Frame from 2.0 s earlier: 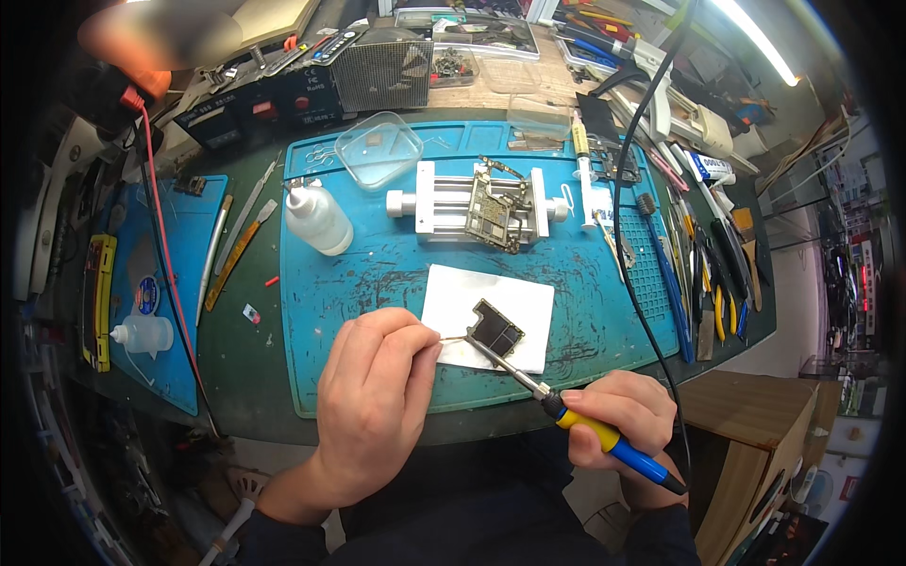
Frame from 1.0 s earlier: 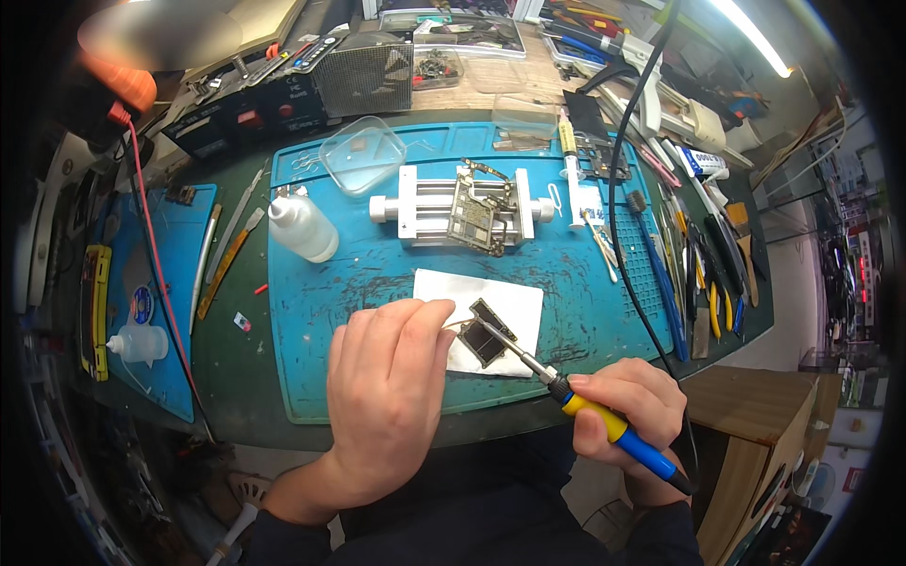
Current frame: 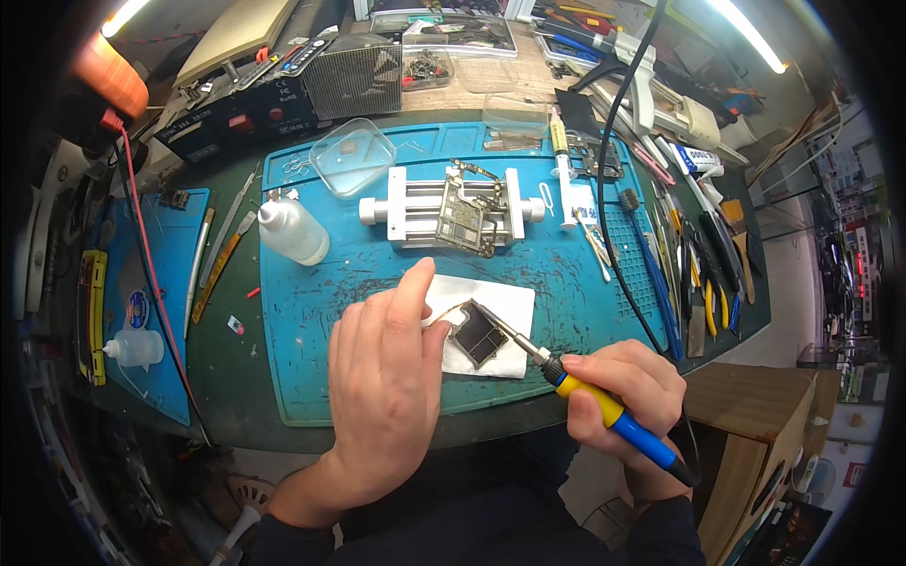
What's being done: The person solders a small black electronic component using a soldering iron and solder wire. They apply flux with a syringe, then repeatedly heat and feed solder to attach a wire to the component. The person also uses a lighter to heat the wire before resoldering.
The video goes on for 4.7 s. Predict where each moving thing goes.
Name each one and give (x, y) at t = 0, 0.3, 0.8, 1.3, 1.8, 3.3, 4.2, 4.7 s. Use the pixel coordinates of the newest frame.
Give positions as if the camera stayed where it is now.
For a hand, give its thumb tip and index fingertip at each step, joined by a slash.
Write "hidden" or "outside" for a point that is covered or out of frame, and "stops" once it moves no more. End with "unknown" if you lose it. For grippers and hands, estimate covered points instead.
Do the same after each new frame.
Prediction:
blue and yellow soldering iron: (575, 388) (578, 390) (584, 395) (580, 395) (590, 398) (577, 429) (655, 404) hidden
small spool of copper solder wick: (430, 323) (433, 324) (453, 320) (455, 322) (464, 320) (445, 359) (362, 419) (360, 412)
left hand: (434, 328)/(428, 260) (440, 333)/(436, 272) (436, 329)/(443, 316) (436, 330)/(443, 318) (445, 332)/(449, 321) (426, 367)/(429, 361) (353, 374)/(383, 357) (355, 362)/(381, 362)
right hand: (566, 388)/(569, 360) (571, 390)/(573, 363) (576, 397)/(579, 368) (573, 395)/(575, 370) (582, 397)/(584, 372) (568, 427)/(568, 402) (657, 415)/(665, 385) unknown

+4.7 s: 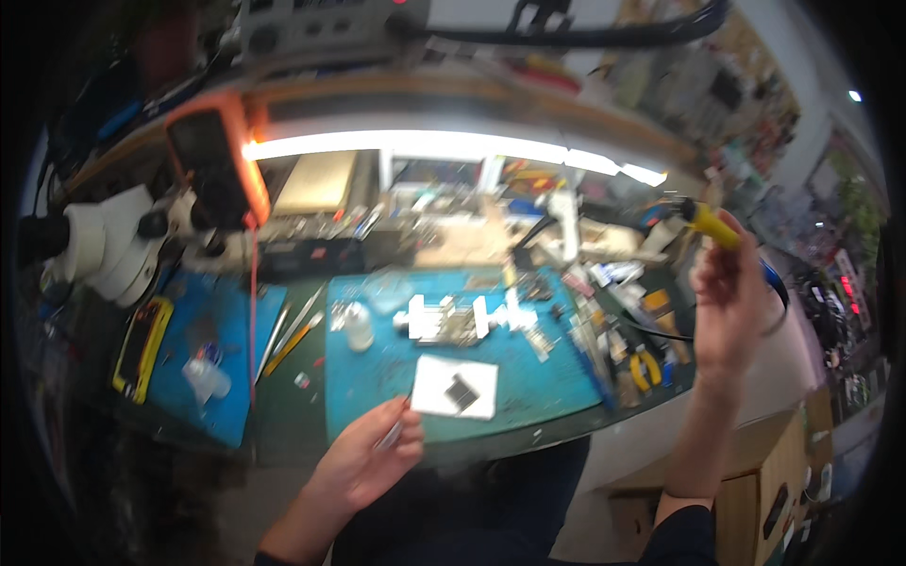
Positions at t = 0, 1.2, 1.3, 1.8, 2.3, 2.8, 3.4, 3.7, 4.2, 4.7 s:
small spool of copper solder wick: (391, 433) (437, 427) (461, 426) (511, 436) (514, 466) (510, 474) (512, 478) (517, 482) stops
black-handled cutters: hidden hidden (630, 338) (658, 390) (524, 534) (509, 548) (566, 492) (566, 484) stops
left hand: (392, 401)/(407, 402) (457, 421)/(456, 418) (480, 423)/(479, 420) (526, 427)/(524, 426) (530, 439)/(527, 441) (526, 446)/(522, 453) (526, 455)/(521, 458) (532, 462)/(526, 464) stops
right hand: (747, 235)/(722, 218) (638, 323)/(642, 302) (632, 343)/(633, 323) (657, 383)/(633, 367) (517, 526)/(509, 513) (499, 553)/(491, 535) (552, 516)/(543, 482) (552, 501)/(543, 467) stops

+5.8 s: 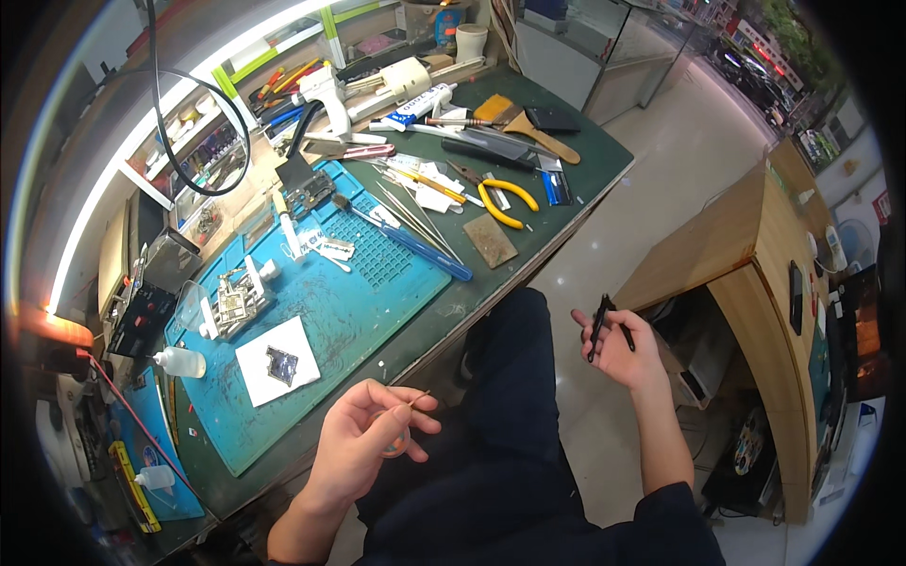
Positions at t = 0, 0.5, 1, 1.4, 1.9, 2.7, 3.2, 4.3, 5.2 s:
small spool of copper solder wick: (396, 440) (335, 405) (359, 408) (358, 413) (368, 418) (366, 410) (364, 411) (368, 379) hidden
black-handled cutters: (604, 324) (471, 167) (459, 193) stops
left hand: (403, 408)/(402, 409) (351, 385)/(354, 382) (371, 395)/(371, 387) (373, 398)/(375, 394) (390, 406)/(384, 402) (376, 402)/(382, 393) (388, 404)/(389, 397) (377, 356)/(373, 355) (379, 372)/(378, 371)
right hand: (609, 312)/(590, 305) (451, 205)/(465, 168) (403, 374)/(394, 363) (404, 381)/(404, 374) (410, 376)/(408, 373) (405, 380)/(396, 377) (406, 392)/(402, 386) (400, 370)/(407, 365) (405, 377)/(411, 367)

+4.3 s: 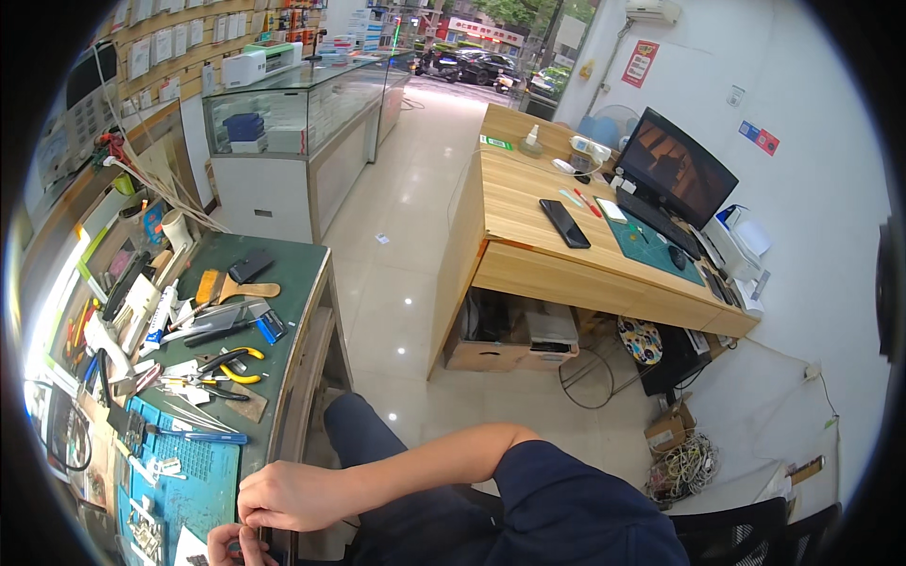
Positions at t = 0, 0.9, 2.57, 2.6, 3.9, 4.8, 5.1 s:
small spool of copper solder wick: (249, 545) hidden (270, 544) (270, 545) (269, 551) stops
left hand: (244, 527)/(245, 527) (253, 536)/(254, 536) (273, 534)/(263, 532) (273, 533)/(263, 531) (273, 532)/(273, 529) (277, 533)/(272, 526) (275, 543)/(264, 540)
right hand: (256, 528)/(260, 521) (259, 530)/(260, 522) (279, 524)/(268, 522) (279, 523)/(268, 521) (277, 527)/(278, 521) (277, 518)/(276, 511) (280, 515)/(278, 508)

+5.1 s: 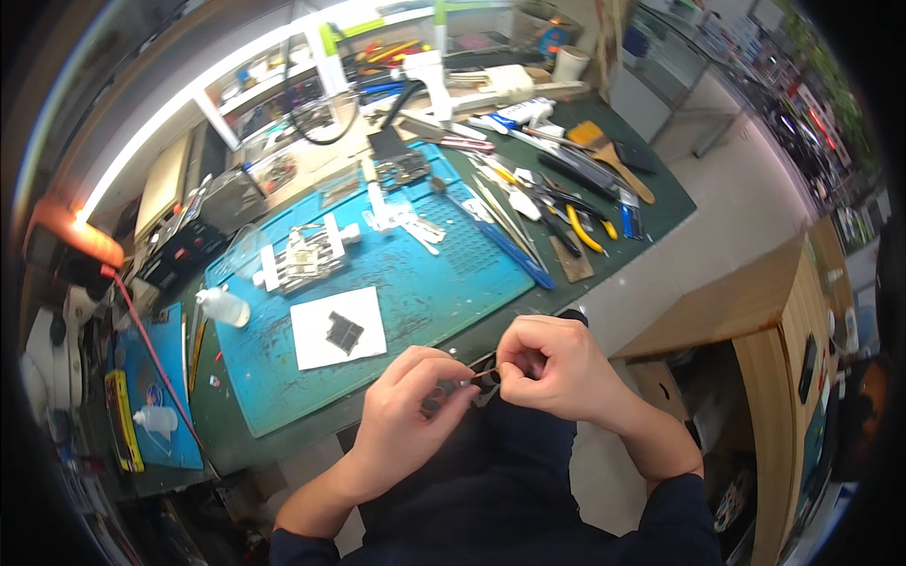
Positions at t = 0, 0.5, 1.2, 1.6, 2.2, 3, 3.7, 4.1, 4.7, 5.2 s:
blue and yellow soldering iron: hidden hidden outside outside outside (528, 58) (467, 353) (468, 366) (467, 367) (464, 372)
small spool of copper solder wick: (447, 391) (428, 410) (332, 353) (324, 354) (333, 352) (350, 355) (361, 362) stops
left hand: (466, 386)/(463, 376) (419, 423)/(408, 411) (343, 368)/(335, 366) (325, 362)/(317, 358) (328, 361)/(320, 357) (347, 364)/(336, 359) (358, 373)/(346, 366) (356, 377)/(347, 367) stops
right hand: (506, 372)/(513, 365) (465, 379)/(457, 363) outside outside outside (548, 32)/(516, 22) (461, 369)/(455, 344) (462, 381)/(458, 353) (461, 380)/(455, 353) (461, 384)/(449, 360)

